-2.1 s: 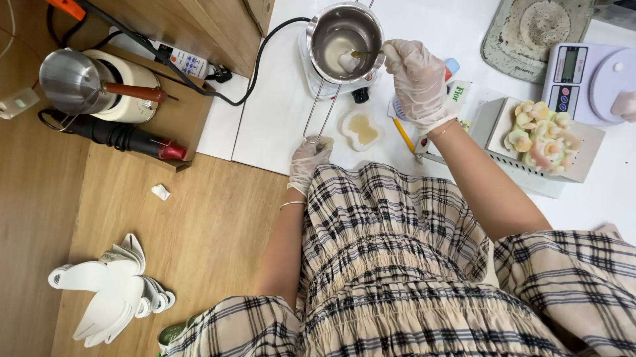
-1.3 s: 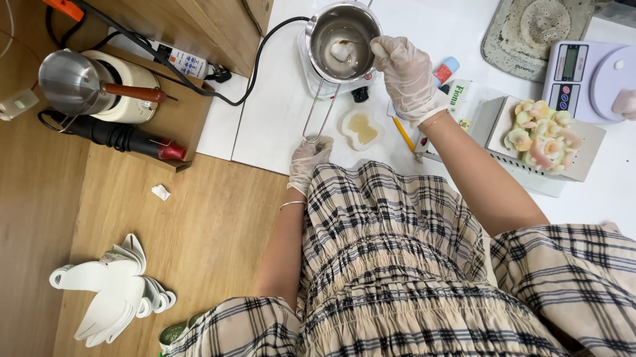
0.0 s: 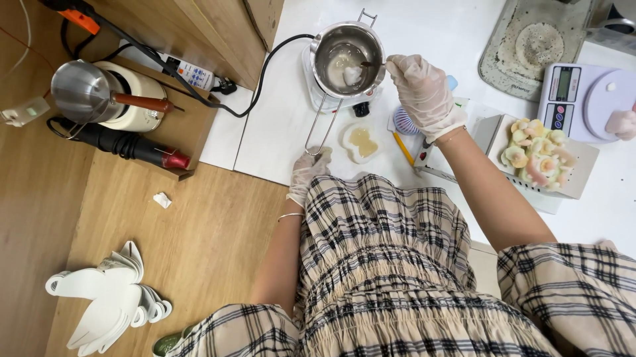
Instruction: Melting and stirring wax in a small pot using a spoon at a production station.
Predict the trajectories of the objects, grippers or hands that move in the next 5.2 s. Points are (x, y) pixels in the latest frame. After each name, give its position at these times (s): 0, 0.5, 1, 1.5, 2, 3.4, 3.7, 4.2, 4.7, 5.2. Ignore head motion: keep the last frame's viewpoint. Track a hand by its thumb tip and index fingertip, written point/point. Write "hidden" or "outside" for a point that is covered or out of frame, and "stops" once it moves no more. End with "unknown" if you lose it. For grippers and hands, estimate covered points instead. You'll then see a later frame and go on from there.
gold long-handled spoon: (376, 64) (353, 58) (359, 74) (359, 76) (383, 78) (377, 133) (384, 91) (359, 76) (367, 75) (382, 135)
left hand: (329, 154)/(328, 154) (317, 118)/(320, 120) (332, 128)/(332, 129) (336, 131)/(333, 127) (333, 128)/(333, 127) (305, 146)/(316, 153) stops
right hand: (388, 68)/(389, 61) (374, 51)/(373, 47) (393, 59)/(381, 65) (397, 61)/(384, 70) (427, 67)/(413, 74) (400, 143)/(397, 139) (431, 89)/(414, 91) (391, 62)/(380, 70) (404, 68)/(396, 71) (417, 123)/(404, 130)

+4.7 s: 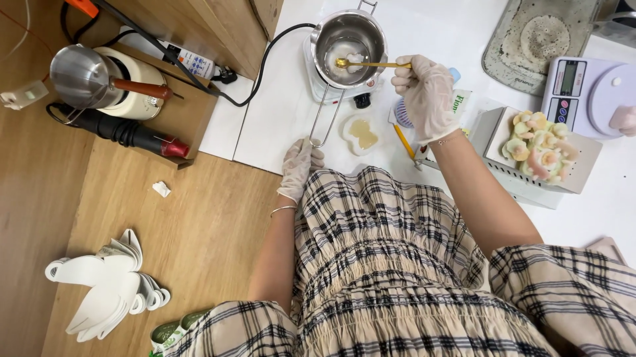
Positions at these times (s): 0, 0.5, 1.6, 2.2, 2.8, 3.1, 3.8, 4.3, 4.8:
gold long-handled spoon: (373, 64) (386, 126) (385, 78) (371, 61) (382, 68) (391, 115) (375, 130) (383, 111) (371, 60)
right hand: (411, 57)/(402, 61) (422, 114)/(409, 121) (421, 87)/(412, 82) (403, 53)/(391, 59) (429, 59)/(412, 65) (438, 103)/(423, 110) (393, 150)/(385, 140) (426, 119)/(414, 116) (402, 52)/(391, 54)

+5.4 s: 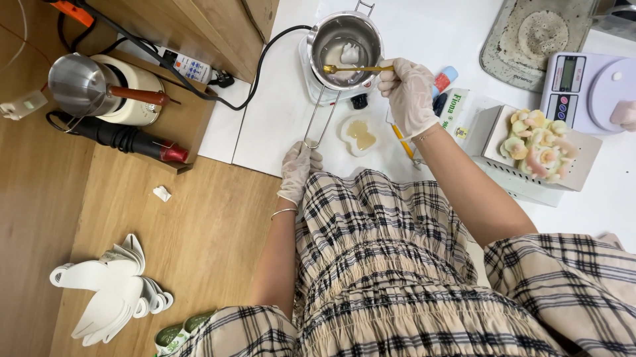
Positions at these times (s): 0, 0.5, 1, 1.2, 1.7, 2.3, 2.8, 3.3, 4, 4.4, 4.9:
gold long-handled spoon: (359, 68) (394, 107) (379, 125) (375, 125) (373, 130) (377, 121) (364, 60) (366, 66) (386, 126) (382, 126) (379, 123)
right hand: (399, 59)/(386, 64) (441, 97)/(427, 104) (402, 127)/(396, 127) (393, 136)/(391, 131) (393, 151)/(380, 139) (404, 137)/(402, 136) (399, 48)/(387, 55) (410, 52)/(397, 60) (423, 113)/(411, 121) (416, 115)/(409, 121) (422, 108)/(419, 112)

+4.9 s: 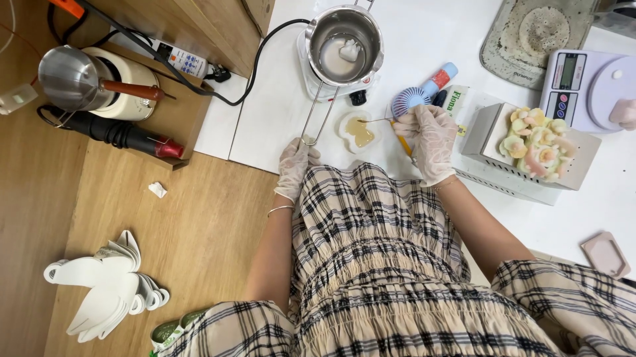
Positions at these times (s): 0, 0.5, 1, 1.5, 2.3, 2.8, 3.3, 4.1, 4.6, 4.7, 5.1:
gold long-handled spoon: (378, 120) (382, 97) (362, 56) (365, 62) (381, 119) (380, 118) (382, 114) (357, 57) (375, 59) (382, 70) (386, 119)
right hand: (422, 105)/(418, 109) (433, 91)/(417, 93) (400, 41)/(388, 49) (411, 50)/(396, 55) (417, 106)/(406, 115) (420, 105)/(411, 111) (435, 98)/(421, 104) (396, 39)/(386, 47) (428, 43)/(413, 50) (437, 54)/(421, 61) (426, 102)/(414, 111)

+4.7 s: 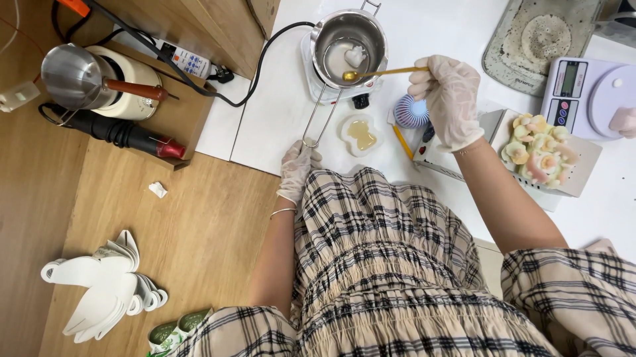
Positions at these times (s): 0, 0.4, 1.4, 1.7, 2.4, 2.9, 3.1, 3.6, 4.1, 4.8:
gold long-handled spoon: (384, 72) (387, 122) (380, 116) (387, 114) (363, 53) (367, 68) (382, 68) (383, 125) (374, 129) (370, 122)
right hand: (437, 57)/(422, 64) (427, 105)/(414, 113) (415, 100)/(405, 107) (437, 94)/(421, 103) (402, 40)/(391, 47) (413, 49)/(397, 59) (432, 52)/(416, 61) (424, 110)/(411, 119) (405, 116)/(395, 123) (400, 106)/(389, 114)

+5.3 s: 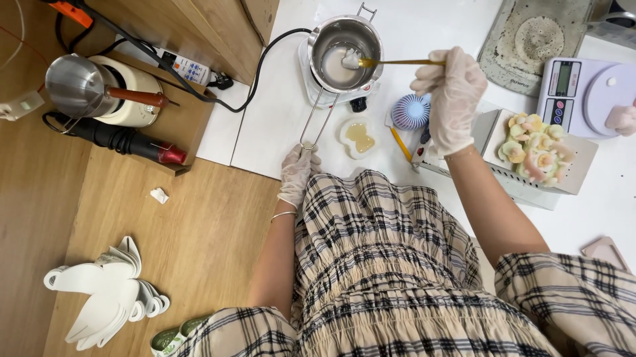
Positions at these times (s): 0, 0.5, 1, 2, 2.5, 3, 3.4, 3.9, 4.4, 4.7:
gold long-handled spoon: (399, 61) (362, 57) (367, 66) (372, 128) (376, 133) (399, 134) (398, 136) (394, 133) (396, 130) (408, 84)
small white silicone mold: (359, 138) (359, 138) (359, 138) (359, 138) (355, 133) (359, 132) (360, 132) (364, 131) (371, 131) (371, 131)
left hand: (310, 146)/(317, 151) (309, 148)/(316, 149) (308, 143)/(316, 149) (334, 156)/(317, 140) (370, 163)/(343, 114) (368, 159)/(349, 112) (367, 158)/(357, 115) (366, 159)/(351, 107) (350, 152)/(335, 124) (277, 108)/(319, 124)
right hand: (459, 49)/(432, 60) (401, 43)/(389, 50) (413, 54)/(400, 63) (394, 137)/(390, 129) (393, 148)/(392, 139) (443, 141)/(426, 141) (437, 142)/(422, 142) (429, 141)/(417, 139) (426, 139)/(416, 135) (458, 85)/(437, 86)

